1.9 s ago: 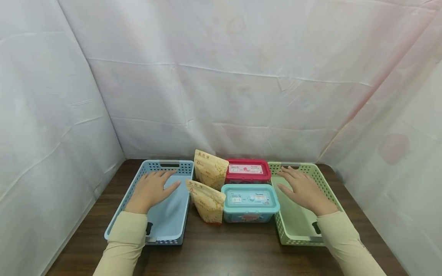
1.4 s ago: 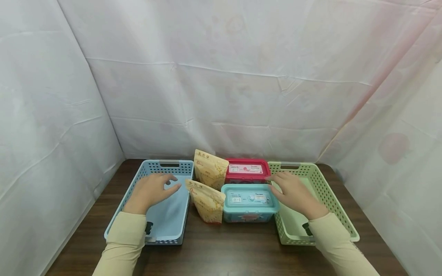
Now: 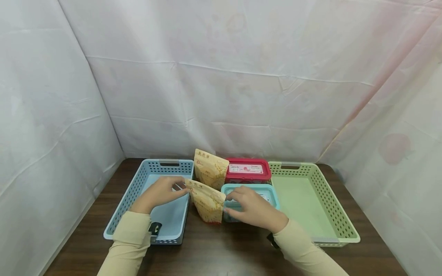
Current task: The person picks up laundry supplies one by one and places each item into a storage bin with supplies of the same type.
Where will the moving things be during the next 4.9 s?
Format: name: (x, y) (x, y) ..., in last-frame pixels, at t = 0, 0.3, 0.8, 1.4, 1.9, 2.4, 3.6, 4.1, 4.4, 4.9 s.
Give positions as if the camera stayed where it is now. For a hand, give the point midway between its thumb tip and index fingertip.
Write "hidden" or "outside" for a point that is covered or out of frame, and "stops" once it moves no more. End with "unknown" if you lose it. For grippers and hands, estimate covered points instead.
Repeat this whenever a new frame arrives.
yellow stand-up detergent pouch: (207, 202) (207, 202) (207, 202) (206, 201) (206, 198) (204, 192) (199, 183) (199, 180) (198, 179) (194, 177)
left hand: (187, 191) (188, 191) (188, 191) (189, 188) (188, 183) (186, 176) (177, 168) (176, 168) (174, 168) (169, 166)
right hand: (223, 208) (221, 212) (222, 213) (220, 210) (218, 208) (215, 201) (214, 189) (216, 180) (217, 176) (213, 173)

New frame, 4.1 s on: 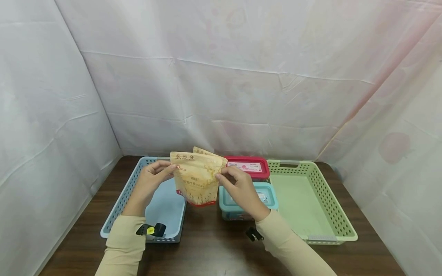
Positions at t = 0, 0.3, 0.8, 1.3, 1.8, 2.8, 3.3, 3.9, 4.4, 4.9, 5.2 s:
yellow stand-up detergent pouch: (198, 179) (196, 177) (192, 176) (182, 173) (169, 169) (163, 164) (165, 165) stops
left hand: (173, 166) (172, 166) (166, 165) (156, 162) (143, 159) (135, 157) (138, 159) (141, 164) (140, 163) stops
right hand: (214, 179) (215, 174) (211, 171) (200, 166) (187, 162) (179, 158) (180, 160) (180, 165) (179, 164) stops

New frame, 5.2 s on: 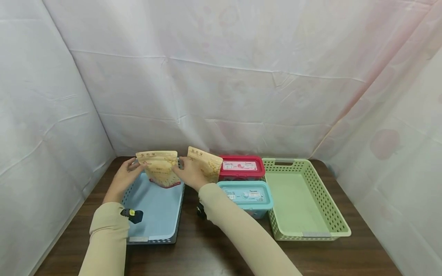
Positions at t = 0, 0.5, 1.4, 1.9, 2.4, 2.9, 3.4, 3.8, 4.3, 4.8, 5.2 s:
left hand: (135, 161) (137, 164) (147, 162) (157, 161) (173, 161) (183, 159) (192, 159) stops
right hand: (173, 162) (172, 166) (179, 163) (190, 162) (206, 160) (217, 161) (222, 164) (220, 169) (218, 174) stops

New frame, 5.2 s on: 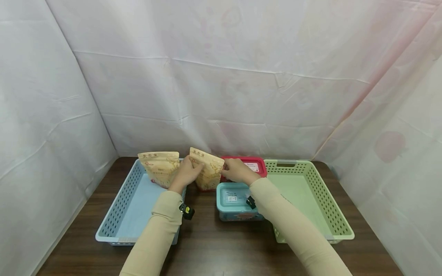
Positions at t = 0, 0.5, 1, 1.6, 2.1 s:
yellow stand-up detergent pouch: (207, 169) (208, 168) (207, 162) (206, 156) (207, 157)
left hand: (194, 160) (195, 157) (196, 154) (192, 144) (190, 143)
right hand: (220, 174) (220, 172) (221, 167) (222, 158) (224, 154)

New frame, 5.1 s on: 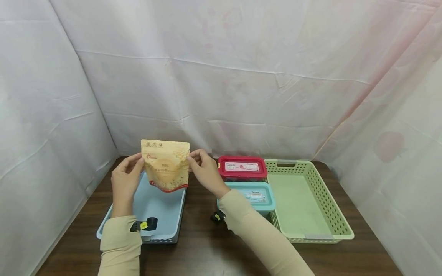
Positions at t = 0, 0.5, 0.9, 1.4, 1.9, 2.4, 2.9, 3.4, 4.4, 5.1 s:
yellow stand-up detergent pouch: (166, 166) (154, 171) (152, 175) (152, 179) (153, 184) stops
left hand: (138, 156) (125, 162) (123, 167) (124, 173) (126, 179) (128, 178) (129, 178) (130, 177) (132, 173) (145, 170)
right hand: (185, 158) (172, 164) (170, 168) (170, 173) (170, 178) (171, 178) (171, 178) (170, 177) (173, 174) (186, 173)

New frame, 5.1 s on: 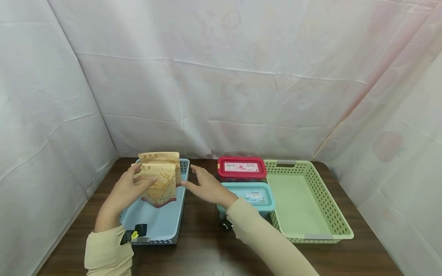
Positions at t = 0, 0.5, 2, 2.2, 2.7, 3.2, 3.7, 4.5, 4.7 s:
teal laundry pod box: (247, 200) (247, 200) (247, 200) (247, 200) (247, 200) (245, 201) (245, 201) (235, 202) (233, 202)
left hand: (145, 171) (166, 175) (218, 188) (220, 188) (222, 190) (220, 193) (220, 193) (210, 194) (208, 194)
right hand: (185, 174) (204, 176) (256, 184) (259, 185) (265, 189) (268, 193) (269, 193) (260, 196) (258, 196)

